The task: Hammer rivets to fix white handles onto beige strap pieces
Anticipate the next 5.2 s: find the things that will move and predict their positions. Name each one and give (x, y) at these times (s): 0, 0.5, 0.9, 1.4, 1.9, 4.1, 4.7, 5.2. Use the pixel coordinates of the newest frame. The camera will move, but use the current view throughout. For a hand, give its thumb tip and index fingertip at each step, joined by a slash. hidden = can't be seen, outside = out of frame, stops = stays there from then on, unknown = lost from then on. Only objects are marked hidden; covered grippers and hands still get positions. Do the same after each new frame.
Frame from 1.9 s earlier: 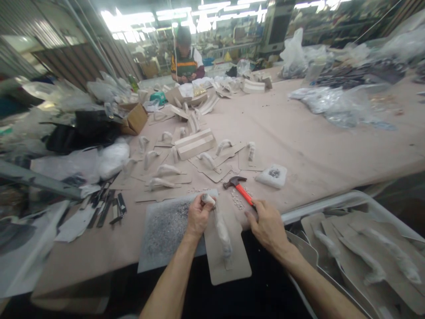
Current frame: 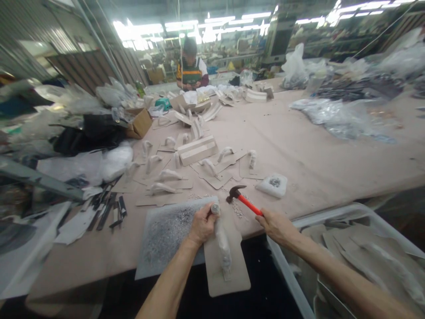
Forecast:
metal punch wrapped in white tape: (214, 210) (202, 200) (200, 202) (208, 210) (210, 210) hidden (194, 207) (197, 203)
beige panel with white handle: (209, 170) (209, 170) (209, 170) (209, 170) (209, 170) (209, 170) (211, 175) (219, 247)
left hand: (218, 213)/(220, 210) (211, 202)/(208, 201) (205, 202)/(202, 198) (212, 212)/(211, 208) (213, 215)/(216, 211) unknown
right hand: (258, 215)/(260, 218) (218, 243)/(215, 242) (221, 235)/(222, 225) (233, 227)/(233, 217) (252, 218)/(252, 216) unknown

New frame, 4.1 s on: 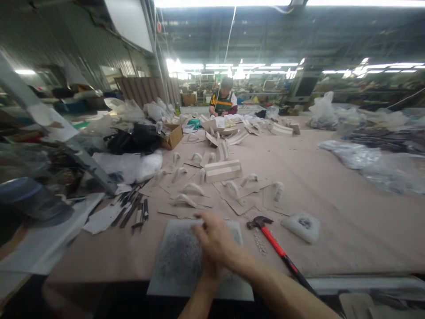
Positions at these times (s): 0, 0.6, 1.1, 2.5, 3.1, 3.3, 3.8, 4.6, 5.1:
claw hammer with red and black handle: (279, 251) (279, 251) (279, 251) (287, 258) (287, 259) (282, 257) (285, 260) (285, 260) (281, 262)
metal punch wrapped in white tape: hidden (216, 230) (221, 227) (236, 236) (236, 237) (236, 239) (221, 221) (232, 233) (233, 232)
beige panel with white handle: (233, 193) (236, 200) (238, 286) (246, 291) (246, 291) (246, 291) (239, 294) (248, 290) (250, 293)

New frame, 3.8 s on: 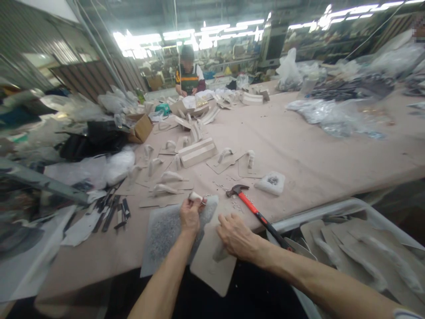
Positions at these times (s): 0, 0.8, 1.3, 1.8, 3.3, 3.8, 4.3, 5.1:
metal punch wrapped in white tape: (197, 198) (209, 205) (211, 204) (214, 208) hidden (196, 212) (193, 212) (208, 206)
beige panel with white handle: (250, 162) (250, 162) (250, 162) (250, 162) (250, 162) (247, 160) (241, 183) (224, 247)
left hand: (203, 197)/(199, 198) (215, 206)/(213, 203) (214, 208)/(215, 204) (216, 210)/(217, 211) unknown
right hand: (224, 233)/(220, 234) (224, 224)/(224, 217) (251, 217)/(252, 216) (247, 208)/(254, 214) unknown

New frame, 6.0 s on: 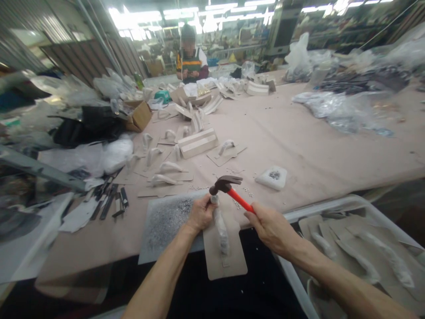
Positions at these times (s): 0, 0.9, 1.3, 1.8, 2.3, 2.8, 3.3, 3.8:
claw hammer with red and black handle: (253, 213) (251, 211) (256, 200) (259, 202) (259, 202) (257, 202) (255, 205) (262, 188)
metal punch wrapped in white tape: (214, 200) (215, 202) (213, 202) (180, 183) (208, 194) (210, 195) (210, 193) (216, 197)
beige panel with white handle: (223, 238) (223, 238) (223, 238) (214, 228) (227, 235) stops
left hand: (216, 204)/(218, 203) (216, 205)/(218, 204) (217, 206)/(218, 202) (190, 183)/(187, 183) (214, 196)/(211, 193) (214, 197)/(213, 194) (214, 195)/(212, 194) (217, 200)/(219, 198)
right hand: (246, 211)/(252, 219) (246, 212)/(250, 216) (251, 200)/(250, 198) (221, 221)/(219, 219) (213, 220)/(219, 211) (254, 206)/(257, 202) (251, 207)/(252, 204) (252, 190)/(255, 196)

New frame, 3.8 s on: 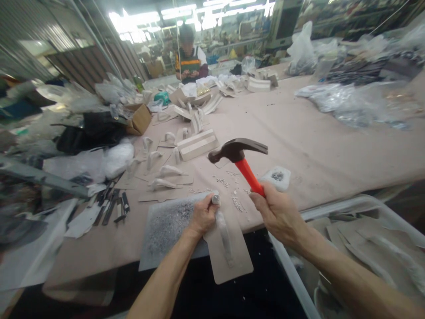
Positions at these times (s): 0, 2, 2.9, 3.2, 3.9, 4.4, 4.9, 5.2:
claw hammer with red and black handle: (260, 194) (253, 205) (253, 205) (253, 205) (257, 207) (252, 205) (283, 179) (251, 209)
metal punch wrapped in white tape: (215, 200) (195, 204) (189, 204) (189, 206) (209, 202) (212, 203) stops
beige panel with white handle: (227, 151) (227, 151) (220, 188) (225, 240) (225, 244) stops
left hand: (216, 204)/(218, 202) (200, 207)/(197, 203) (195, 204)/(192, 199) (195, 205)/(192, 201) (213, 205)/(213, 200) (216, 207)/(217, 202) (216, 209)/(219, 206) (216, 209)/(219, 205)
right hand: (250, 196)/(254, 201) (210, 161)/(211, 160) (219, 178)/(218, 171) (217, 228)/(217, 216) (251, 207)/(255, 202) (245, 200)/(248, 207) (255, 189)/(256, 199) (246, 211)/(252, 217)

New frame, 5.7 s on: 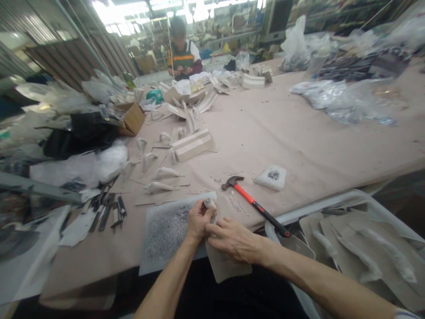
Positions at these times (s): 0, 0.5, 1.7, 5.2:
claw hammer with red and black handle: (253, 203) (253, 203) (250, 211) (250, 209)
metal punch wrapped in white tape: (209, 204) (194, 206) (207, 212) (189, 210)
left hand: (215, 206)/(212, 202) (201, 207)/(199, 203) (210, 214)/(212, 210) (190, 214)/(190, 210)
right hand: (222, 241)/(212, 239) (218, 235)/(220, 226) (245, 211)/(247, 214) (136, 225)/(133, 215)

